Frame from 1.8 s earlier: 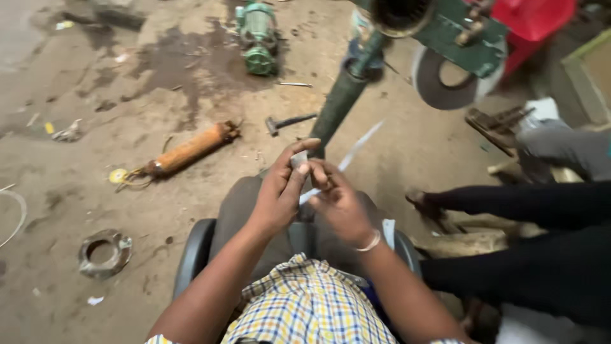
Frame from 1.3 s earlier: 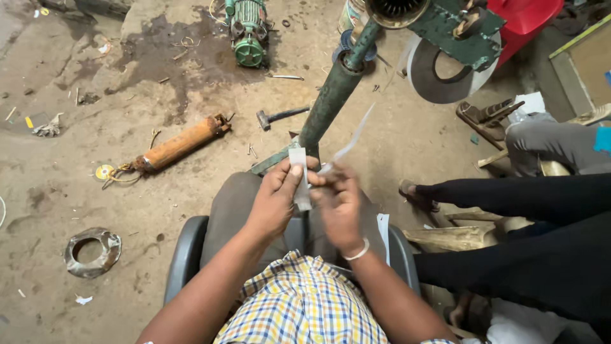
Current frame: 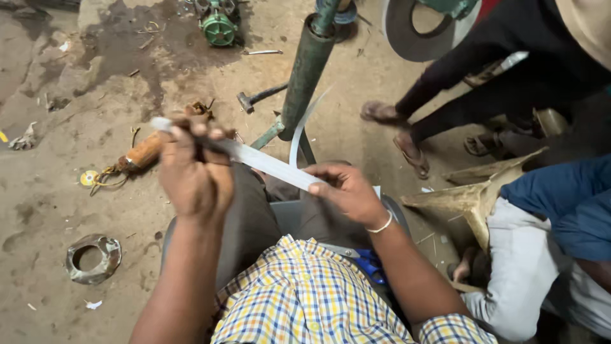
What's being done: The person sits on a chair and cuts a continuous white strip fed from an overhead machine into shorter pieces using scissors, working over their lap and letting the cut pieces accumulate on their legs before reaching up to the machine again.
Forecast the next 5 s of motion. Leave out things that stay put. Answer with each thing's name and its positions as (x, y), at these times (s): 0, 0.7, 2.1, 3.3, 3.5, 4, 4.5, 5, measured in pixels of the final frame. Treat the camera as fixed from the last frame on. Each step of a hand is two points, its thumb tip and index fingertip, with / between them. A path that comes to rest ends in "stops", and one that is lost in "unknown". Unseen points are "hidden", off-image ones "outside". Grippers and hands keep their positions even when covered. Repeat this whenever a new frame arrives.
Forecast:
blue-handled scissors: (361, 258) (361, 258) (361, 258) (351, 233) (350, 223) (347, 219) (343, 224) (364, 265)
long continuous white strip: (294, 148) (308, 145) (301, 134) (290, 122) (294, 126) (294, 127) (292, 128) (298, 123)
short translucent white strip: (243, 155) (232, 151) (310, 194) (310, 180) (314, 190) (316, 191) (316, 191) hidden
left hand: (171, 130)/(184, 122) (147, 132)/(153, 121) (308, 184)/(304, 157) (315, 164)/(307, 143) (322, 169)/(313, 147) (323, 174)/(315, 152) (324, 175)/(315, 147) (310, 173)/(304, 138)
right hand: (314, 189)/(306, 175) (325, 177)/(322, 169) (352, 182)/(350, 169) (365, 252)/(344, 244) (356, 242)/(342, 236) (353, 239)/(340, 232) (348, 245)/(338, 242) (378, 287)/(381, 275)

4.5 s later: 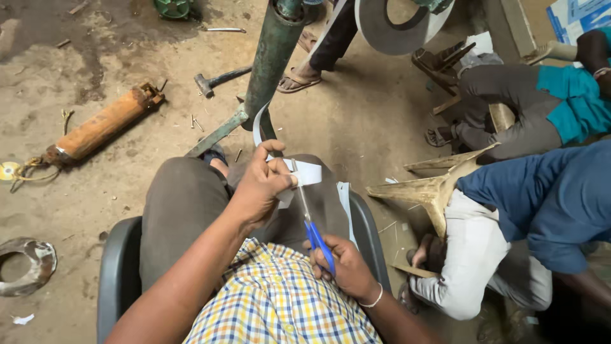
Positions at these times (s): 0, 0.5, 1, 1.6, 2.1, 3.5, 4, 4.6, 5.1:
blue-handled scissors: (311, 227) (332, 269) stops
long continuous white strip: (258, 128) (264, 123) (261, 134) (270, 142) (279, 137) (260, 143) (258, 144) (264, 149) (281, 149)
short translucent white strip: (284, 198) hidden hidden hidden (279, 194) (288, 189) (282, 187) (288, 180) (209, 161)
short white strip piece: hidden hidden (297, 182) (292, 209) (373, 193) (346, 209) hidden hidden hidden
left hand: (293, 180)/(283, 149) (278, 180)/(272, 140) (285, 183)/(289, 172) (293, 186)/(294, 176) (284, 182)/(286, 171) (290, 182)/(289, 177) (284, 174)/(296, 179) (293, 184)/(301, 191) (131, 140)/(148, 131)
right hand: (317, 253)/(306, 248) (346, 292)/(349, 279) (311, 181)/(328, 171) (298, 197)/(300, 195) (383, 202)/(392, 195) (289, 192)/(287, 184) (308, 184)/(310, 174) (302, 181)/(301, 172) (293, 195)/(286, 181)

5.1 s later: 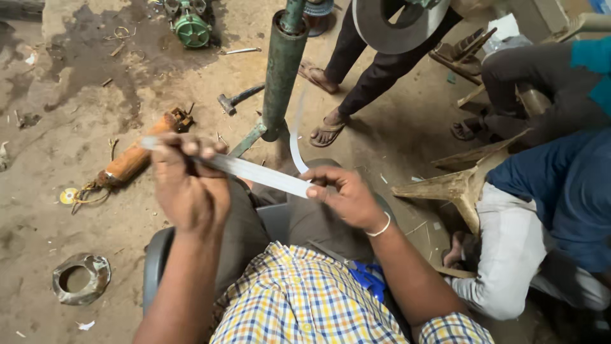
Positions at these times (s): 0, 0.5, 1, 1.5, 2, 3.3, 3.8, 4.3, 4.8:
blue-handled scissors: (356, 269) (356, 269) (356, 269) (356, 269) (358, 268) (323, 223) (333, 242) (363, 277) (363, 277)
long continuous white strip: (294, 148) (296, 140) (299, 135) (297, 130) (269, 127) (298, 138) (279, 140) (317, 136) (291, 126)
short translucent white strip: (229, 165) (215, 163) (286, 182) (282, 197) (279, 194) (297, 204) (291, 195) (296, 204) (300, 213)
short white strip piece: hidden hidden hidden hidden hidden hidden hidden (294, 193) (319, 189)
left hand: (159, 150)/(173, 141) (127, 149)/(135, 138) (298, 191)/(298, 156) (281, 171)/(276, 149) (285, 171)/(281, 146) (299, 179)/(288, 151) (292, 172)/(277, 141) (308, 198)/(296, 153) (302, 177)/(297, 154)
right hand: (311, 193)/(304, 180) (314, 181)/(310, 173) (312, 179)/(308, 175) (358, 227)/(365, 215) (367, 291)/(364, 274) (328, 245)/(319, 237) (338, 265)/(334, 259) (357, 236)/(359, 214) (321, 197)/(322, 183)

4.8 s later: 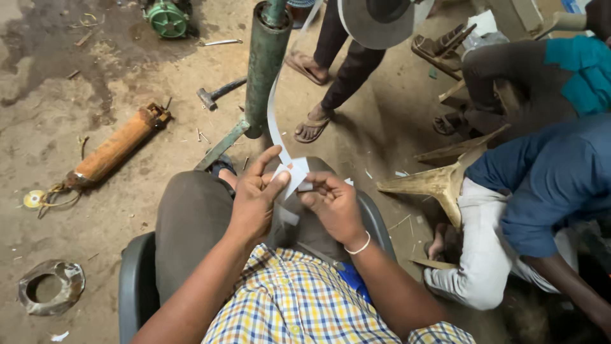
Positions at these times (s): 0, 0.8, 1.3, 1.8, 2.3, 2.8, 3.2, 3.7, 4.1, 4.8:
long continuous white strip: (273, 122) (283, 138) (284, 138) (291, 140) (287, 141) (297, 140) (287, 132) (279, 145) (272, 133) (303, 124)
short translucent white strip: (284, 212) (274, 210) (278, 212) (280, 211) (303, 199) (293, 184) (289, 189) (289, 177) (267, 165) (190, 162)
short white strip piece: (304, 187) (361, 195) (371, 219) (364, 232) (363, 223) hidden hidden hidden hidden hidden
left hand: (285, 176)/(280, 151) (283, 178)/(270, 149) (287, 183)/(274, 153) (289, 184)/(278, 154) (312, 205)/(308, 172) (287, 179)/(265, 141) (284, 171)/(298, 166) (294, 181)/(304, 181) (266, 165)/(281, 166) (95, 150)/(99, 139)
right hand: (306, 196)/(306, 181) (390, 219)/(397, 217) (375, 262)/(376, 252) (377, 274)/(376, 262) (350, 239)/(357, 211) (300, 196)/(319, 169) (303, 189)/(318, 165) (298, 175)/(293, 164) (285, 194)/(286, 159) (297, 176)/(292, 168)

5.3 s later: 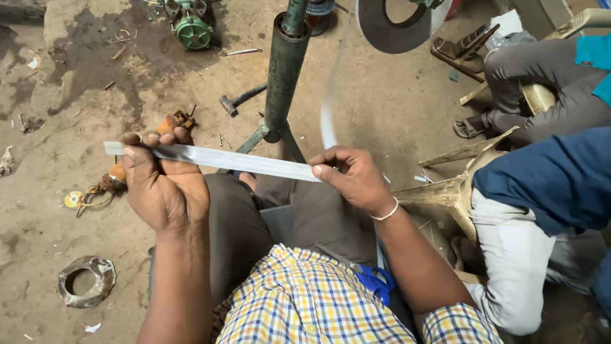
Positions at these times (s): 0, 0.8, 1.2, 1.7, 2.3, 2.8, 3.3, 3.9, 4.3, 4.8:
blue-handled scissors: (366, 273) (366, 273) (367, 278) (357, 249) (327, 225) (325, 225) (327, 225) (365, 280) (368, 272) (368, 272)
long continuous white strip: (327, 124) (330, 135) (313, 133) (312, 134) (328, 134) (336, 135) (339, 136) (323, 138) (340, 137) (336, 134)
short translucent white strip: (215, 159) (287, 201) (285, 193) (292, 194) (301, 199) (302, 201) (303, 201) (288, 198) (301, 196) (318, 192)
short white strip piece: hidden hidden hidden hidden hidden hidden hidden hidden (310, 187) (335, 186)
left hand: (124, 147)/(129, 136) (294, 180)/(290, 159) (286, 172)/(279, 154) (290, 175)/(284, 156) (301, 178)/(289, 155) (302, 180)/(289, 156) (304, 181)/(290, 156) (296, 179)/(278, 144) (313, 187)/(300, 153) (316, 183)/(305, 152)
right hand: (317, 171)/(313, 165) (364, 207)/(370, 197) (380, 300)/(378, 284) (373, 274)/(355, 263) (334, 246)/(322, 239) (331, 246)/(321, 239) (333, 248)/(322, 242) (380, 303)/(381, 287) (327, 202)/(333, 181) (336, 199)/(345, 190)

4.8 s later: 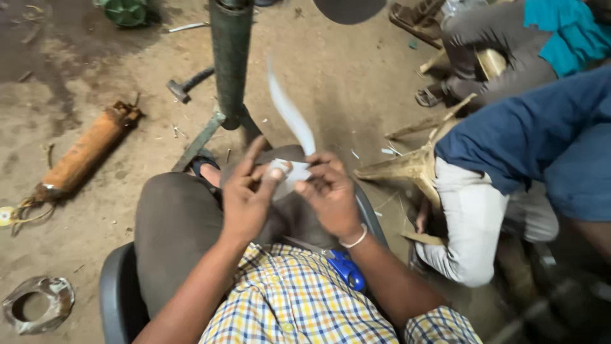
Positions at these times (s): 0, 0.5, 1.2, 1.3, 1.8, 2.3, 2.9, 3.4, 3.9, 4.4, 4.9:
long continuous white strip: (293, 117) (278, 123) (295, 128) (301, 128) (265, 113) (272, 97) (273, 79) (273, 75) (265, 79) (266, 80) (253, 75)
short translucent white strip: (281, 182) (262, 184) (268, 183) (274, 183) (279, 191) (281, 153) (286, 131) (283, 132) (281, 127) stops
short white strip piece: (299, 173) (352, 213) (352, 218) (350, 215) hidden hidden hidden hidden hidden hidden hidden
left hand: (277, 172)/(262, 139) (265, 171)/(245, 139) (272, 177)/(252, 143) (282, 184)/(264, 144) (275, 172)/(278, 162) (282, 145)/(286, 140) (288, 123)/(305, 114) (283, 119)/(300, 122) (290, 123)/(306, 124) (286, 125)/(301, 124) (280, 122)/(297, 121)
right hand: (301, 186)/(309, 176) (365, 223)/(365, 219) (361, 249)/(372, 237) (356, 231)/(368, 221) (309, 170)/(305, 161) (287, 176)/(308, 153) (297, 141)/(317, 119) (306, 116)/(306, 88) (292, 116)/(285, 103) (289, 118)/(282, 104) (284, 120)/(287, 96)

